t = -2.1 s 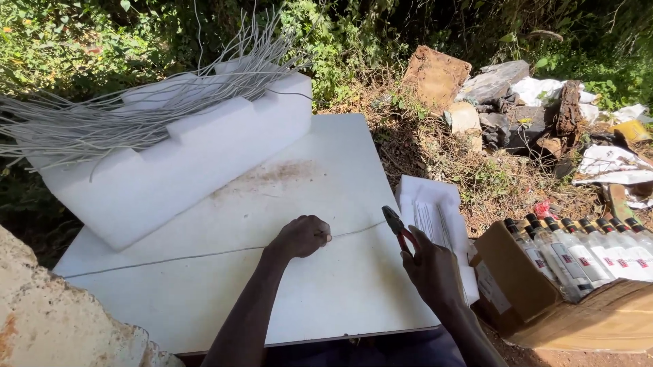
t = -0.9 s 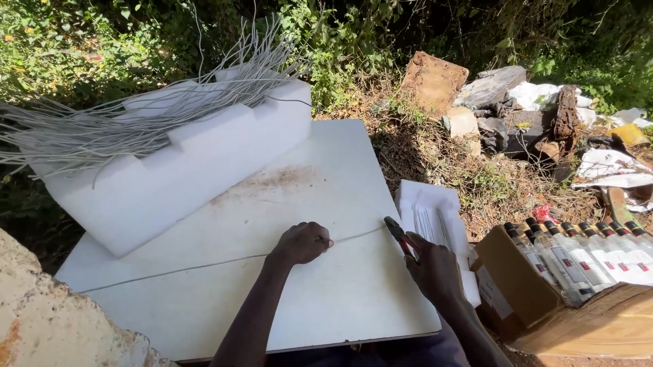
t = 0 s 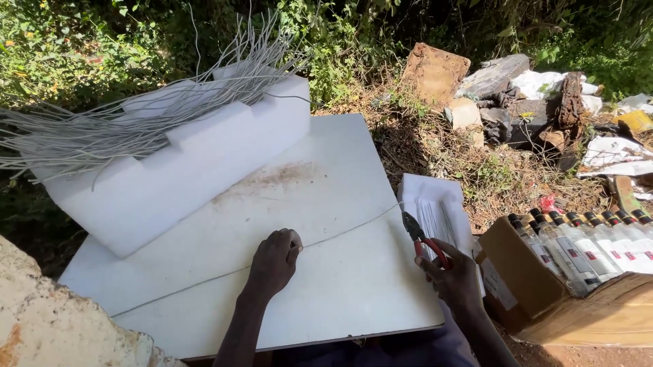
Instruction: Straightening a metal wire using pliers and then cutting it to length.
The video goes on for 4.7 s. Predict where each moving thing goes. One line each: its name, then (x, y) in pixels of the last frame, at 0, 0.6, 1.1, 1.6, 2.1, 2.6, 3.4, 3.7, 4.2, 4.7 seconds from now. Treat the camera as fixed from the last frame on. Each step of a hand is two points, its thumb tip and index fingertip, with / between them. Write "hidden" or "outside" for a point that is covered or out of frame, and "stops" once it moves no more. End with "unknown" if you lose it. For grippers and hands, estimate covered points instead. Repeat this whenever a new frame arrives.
red-handled pliers: (419, 238) (436, 228) (416, 234) (405, 230) (381, 236) (355, 248) (366, 242) (356, 247) (366, 237) (361, 248)
long grey metal wire: (255, 265) (258, 262) (253, 263) (256, 261) (260, 261) (263, 260) (265, 257) stops
right hand: (415, 258)/(423, 242) (433, 253)/(440, 232) (425, 256)/(419, 233) (413, 253)/(412, 226) (393, 259)/(388, 229) (368, 270)/(359, 248) (374, 267)/(369, 241) (372, 269)/(359, 243) (375, 261)/(370, 233) (376, 268)/(365, 242)

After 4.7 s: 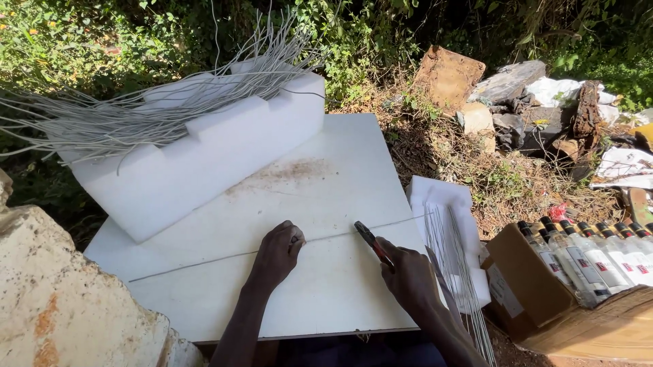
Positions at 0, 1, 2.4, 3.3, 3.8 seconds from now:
red-handled pliers: (373, 245) (363, 254) (362, 254) (367, 248) (404, 203)
right hand: (388, 266)/(378, 240) (371, 276)/(367, 257) (370, 275)/(367, 257) (373, 273)/(373, 252) (412, 226)/(412, 206)

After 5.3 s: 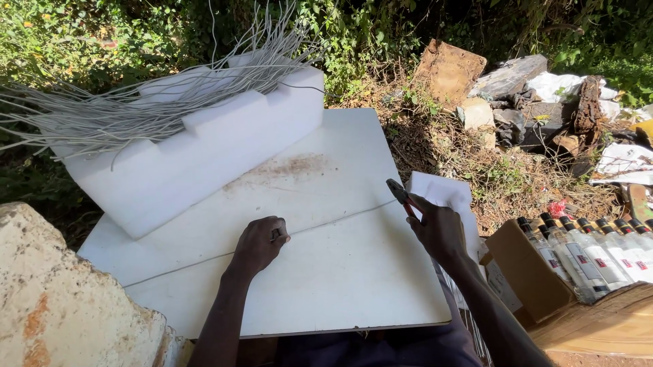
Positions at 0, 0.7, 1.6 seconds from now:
red-handled pliers: (405, 202) (387, 211) (373, 228)
long grey metal wire: (263, 243) (267, 238) (270, 229)
left hand: (283, 239)/(282, 242) (283, 233)/(283, 239) (287, 220)/(292, 218)
right hand: (412, 221)/(409, 199) (395, 230)/(390, 207) (380, 239)/(380, 229)

